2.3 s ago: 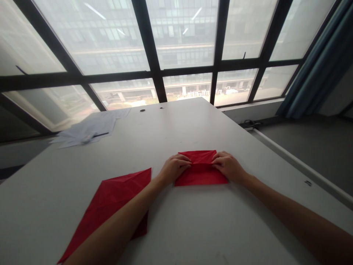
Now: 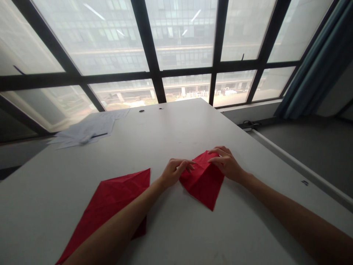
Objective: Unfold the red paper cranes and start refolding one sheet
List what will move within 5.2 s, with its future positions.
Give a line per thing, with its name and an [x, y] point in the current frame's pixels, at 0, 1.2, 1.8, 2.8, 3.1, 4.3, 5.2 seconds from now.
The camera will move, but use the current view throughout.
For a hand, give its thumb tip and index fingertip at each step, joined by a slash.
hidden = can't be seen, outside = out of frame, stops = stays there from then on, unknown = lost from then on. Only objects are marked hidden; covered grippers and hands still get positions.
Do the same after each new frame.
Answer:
red origami paper sheet: [202, 177] [199, 170] [198, 166] [199, 169] [198, 176] [193, 186] [198, 174]
left hand: [188, 162]/[196, 164] [189, 166]/[194, 163] [187, 159]/[189, 160] [191, 167]/[193, 167] [190, 162]/[192, 158] [188, 163]/[188, 164] [193, 164]/[192, 161]
right hand: [212, 160]/[209, 164] [210, 167]/[204, 165] [212, 162]/[207, 158] [212, 167]/[205, 164] [210, 169]/[202, 169] [209, 170]/[201, 170] [214, 160]/[206, 158]

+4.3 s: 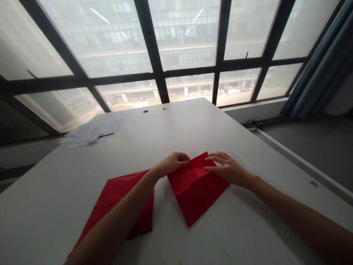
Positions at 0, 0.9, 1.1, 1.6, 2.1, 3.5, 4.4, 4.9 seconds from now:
red origami paper sheet: [197, 185] [202, 173] [202, 167] [204, 164] [205, 160] [206, 158] [209, 171] [204, 174]
left hand: [192, 162]/[192, 163] [197, 163]/[195, 161] [195, 165]/[196, 165] [196, 161]/[198, 162] [193, 159]/[195, 157] [191, 157]/[193, 151] [198, 165]/[197, 167] [201, 163]/[199, 161]
right hand: [213, 170]/[205, 170] [218, 159]/[210, 158] [218, 159]/[210, 156] [217, 158]/[210, 156] [224, 148]/[229, 146] [226, 146]/[227, 134] [217, 157]/[214, 153] [215, 159]/[215, 172]

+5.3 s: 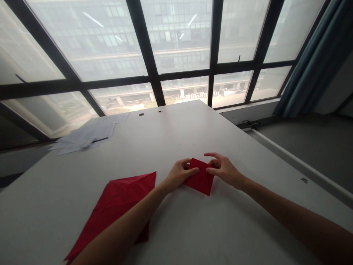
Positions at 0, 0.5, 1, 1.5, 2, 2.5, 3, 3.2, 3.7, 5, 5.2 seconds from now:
red origami paper sheet: [200, 177] [202, 177] [200, 173] [201, 168] [208, 173] [208, 174] [210, 170] stops
left hand: [201, 170]/[201, 165] [200, 168]/[201, 170] [198, 164]/[198, 167] [191, 159]/[189, 153] [204, 180]/[210, 175] [203, 181]/[211, 178] [206, 189]/[216, 186] [206, 183]/[210, 180] [206, 184]/[211, 179] [208, 191]/[214, 184] [207, 188]/[211, 183]
right hand: [207, 170]/[203, 156] [204, 170]/[203, 155] [203, 169]/[202, 158] [208, 166]/[207, 158] [213, 155]/[210, 155] [223, 146]/[216, 147] [218, 150]/[212, 153] [217, 154]/[213, 158] [221, 147]/[214, 152] [219, 149]/[211, 159] [223, 147]/[217, 152]

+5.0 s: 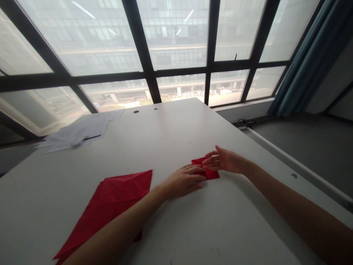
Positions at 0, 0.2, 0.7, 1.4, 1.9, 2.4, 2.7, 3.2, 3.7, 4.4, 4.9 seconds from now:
red origami paper sheet: [206, 169] [205, 168] [205, 169] [207, 167] [207, 169] [204, 170] [203, 170] [202, 167] stops
left hand: [203, 188]/[209, 181] [202, 185]/[206, 180] [202, 185]/[207, 179] [201, 183]/[205, 178] [201, 182]/[205, 176] [200, 181]/[203, 177] [200, 181]/[206, 175] [199, 177]/[201, 173] [191, 171]/[200, 174] [191, 173]/[200, 175] [197, 175]/[198, 174]
right hand: [214, 147]/[206, 156] [218, 145]/[212, 150] [213, 147]/[205, 157] [215, 144]/[210, 147] [217, 143]/[212, 146] [212, 153]/[207, 152] [207, 162]/[204, 161] [212, 164]/[205, 165] [212, 173]/[205, 172] [210, 175]/[206, 173] [208, 164]/[206, 167]

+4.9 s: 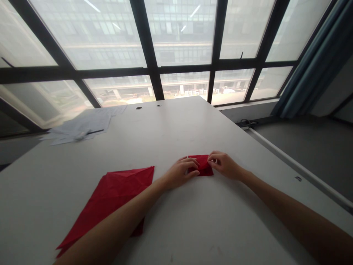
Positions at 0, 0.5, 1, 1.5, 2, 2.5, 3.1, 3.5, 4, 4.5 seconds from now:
left hand: [199, 173]/[200, 172] [197, 166]/[199, 170] [196, 170]/[196, 175] [197, 170]/[202, 167] [193, 167]/[201, 168] [197, 170]/[201, 162] [195, 167]/[198, 160] [195, 168]/[197, 160] [188, 161]/[190, 160] [189, 165]/[188, 163]
right hand: [210, 162]/[208, 165] [207, 167]/[205, 165] [209, 166]/[206, 168] [206, 162]/[203, 158] [207, 168]/[200, 167] [205, 170]/[200, 170] [202, 176]/[197, 173] [202, 177]/[196, 171] [206, 173]/[203, 174] [206, 171]/[203, 169]

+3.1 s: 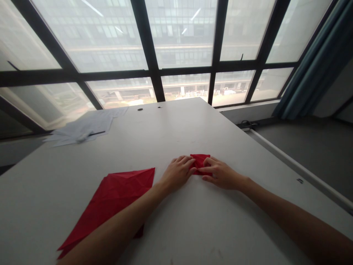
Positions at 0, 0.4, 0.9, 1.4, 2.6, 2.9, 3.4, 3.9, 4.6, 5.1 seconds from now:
left hand: [196, 169]/[198, 161] [196, 170]/[198, 162] [189, 162]/[191, 162] [190, 166]/[188, 165] [199, 175]/[204, 170] [197, 173]/[204, 168] [199, 176]/[204, 172] [190, 167]/[192, 157] [191, 169]/[196, 164] [190, 167]/[193, 159]
right hand: [203, 178]/[197, 175] [202, 178]/[197, 173] [207, 175]/[203, 176] [207, 173]/[204, 170] [206, 172]/[205, 167] [211, 168]/[206, 167] [210, 172]/[203, 172] [207, 173]/[203, 172] [204, 179]/[200, 177] [204, 179]/[200, 176]

